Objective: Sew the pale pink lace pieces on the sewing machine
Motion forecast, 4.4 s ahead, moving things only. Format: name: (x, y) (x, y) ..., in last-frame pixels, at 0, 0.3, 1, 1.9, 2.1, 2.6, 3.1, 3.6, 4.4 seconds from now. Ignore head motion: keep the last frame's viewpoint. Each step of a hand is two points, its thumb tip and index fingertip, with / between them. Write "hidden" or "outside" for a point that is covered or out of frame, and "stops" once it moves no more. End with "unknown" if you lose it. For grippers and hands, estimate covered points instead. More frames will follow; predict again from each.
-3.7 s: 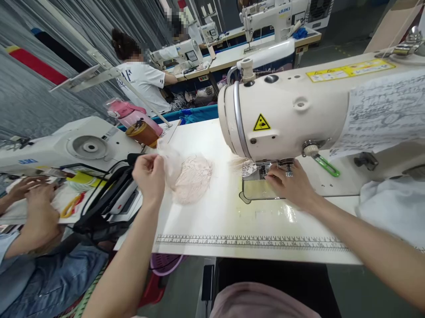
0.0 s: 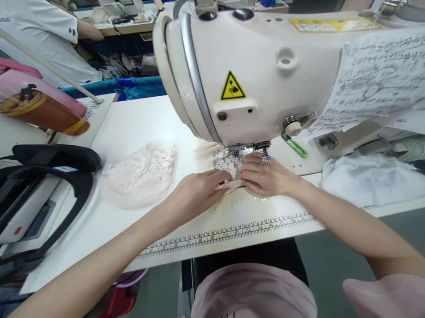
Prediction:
pale pink lace piece: (227, 173) (227, 168) (227, 172) (223, 166) (225, 163) (227, 167) (228, 168) (223, 164) (222, 164)
left hand: (231, 188)/(228, 184) (232, 181)/(228, 180) (225, 189)/(220, 199) (229, 182)/(229, 189) (229, 183)/(235, 181) (227, 184)/(238, 174) (230, 182)/(240, 171) (226, 181)/(230, 180) (226, 176)/(230, 168)
right hand: (243, 181)/(245, 182) (243, 180)/(245, 180) (249, 177)/(245, 180) (244, 182)/(239, 184) (242, 181)/(238, 182) (243, 177)/(238, 178) (243, 174)/(240, 174) (236, 178)/(233, 182) (239, 170)/(235, 175)

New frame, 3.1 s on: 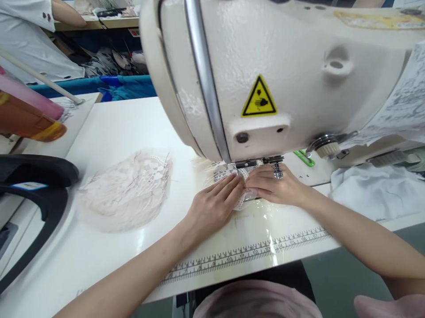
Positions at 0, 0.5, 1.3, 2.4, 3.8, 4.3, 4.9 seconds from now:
pale pink lace piece: (232, 181) (226, 176) (225, 176) (224, 170) (223, 174) (224, 174) (221, 170)
left hand: (235, 197)/(246, 185) (230, 197)/(234, 194) (229, 190)/(234, 181) (233, 189)/(242, 175) (231, 190)/(234, 175) (232, 190)/(235, 173) (234, 191)/(239, 174)
right hand: (249, 188)/(245, 187) (242, 193)/(238, 197) (245, 183)/(239, 188) (247, 175)/(244, 175) (244, 184)/(238, 189) (248, 181)/(241, 184) (251, 175)/(249, 173)

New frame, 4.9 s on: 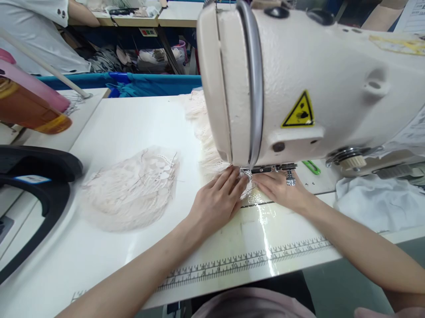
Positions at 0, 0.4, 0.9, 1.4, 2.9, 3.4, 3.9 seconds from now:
pale pink lace piece: (230, 173) (231, 175) (229, 172) (228, 170) (226, 167) stops
right hand: (259, 179)/(257, 178) (261, 181)/(251, 182) (251, 187)/(244, 190) (251, 188)/(243, 192) (255, 177)/(250, 181) (253, 186)/(251, 179) (248, 192)/(246, 180)

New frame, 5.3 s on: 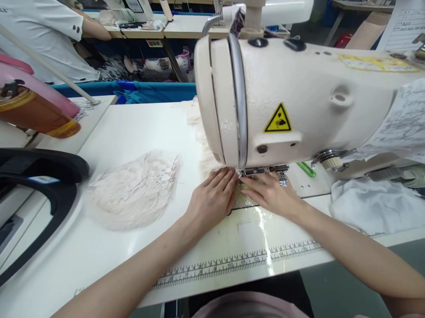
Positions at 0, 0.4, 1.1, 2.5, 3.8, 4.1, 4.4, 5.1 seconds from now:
pale pink lace piece: (218, 168) (217, 164) (227, 167) (227, 167) (227, 167) (227, 167) hidden hidden
pale pink lace piece: (134, 190) (134, 190) (151, 191) (240, 222) (235, 227) (241, 223) (233, 210) (231, 202)
left hand: (236, 190)/(240, 175) (235, 181)/(237, 172) (148, 183)/(145, 170) (226, 245)/(233, 244) (238, 186)/(221, 198) (247, 200)/(251, 187) (241, 197)/(251, 181) (237, 192)/(248, 177)
right hand: (245, 191)/(244, 179) (254, 180)/(252, 173) (256, 184)/(252, 176) (247, 202)/(243, 205) (257, 194)/(248, 201) (257, 188)/(249, 192) (254, 189)/(248, 187) (253, 189)/(247, 184)

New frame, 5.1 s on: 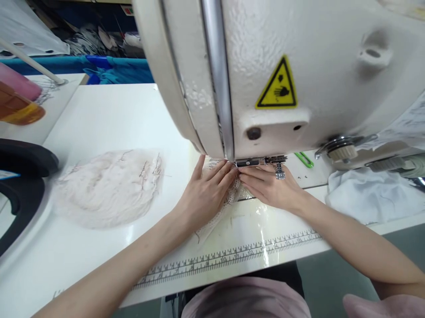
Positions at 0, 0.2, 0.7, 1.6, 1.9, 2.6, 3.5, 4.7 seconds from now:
pale pink lace piece: (222, 196) (223, 195) (223, 197) (217, 190) (217, 177) (223, 180) (224, 179) (221, 174)
left hand: (229, 186)/(241, 169) (230, 186)/(241, 169) (231, 184)/(238, 169) (191, 228)/(205, 221) (225, 199)/(221, 191) (223, 190)/(240, 175) (219, 191)/(237, 173) (222, 189)/(238, 176)
right hand: (246, 182)/(240, 176) (247, 181)/(241, 177) (247, 179)/(241, 175) (251, 190)/(236, 187) (242, 187)/(237, 190) (245, 182)/(236, 189) (243, 184)/(233, 188) (249, 179)/(236, 182)

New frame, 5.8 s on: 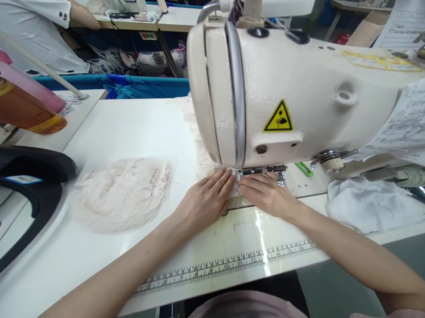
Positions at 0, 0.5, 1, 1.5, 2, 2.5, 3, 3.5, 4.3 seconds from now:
left hand: (228, 194)/(236, 178) (229, 196)/(240, 182) (230, 194)/(240, 180) (229, 192)/(240, 184) (228, 188)/(236, 183) (230, 199)/(231, 205) (233, 199)/(224, 206) (234, 206)/(240, 180) (232, 205)/(242, 183)
right hand: (250, 189)/(239, 192) (251, 184)/(245, 186) (253, 182)/(242, 182) (252, 182)/(243, 182) (252, 185)/(236, 187) (243, 204)/(240, 201) (238, 208)/(239, 207) (240, 205)/(234, 209) (238, 206)/(236, 210)

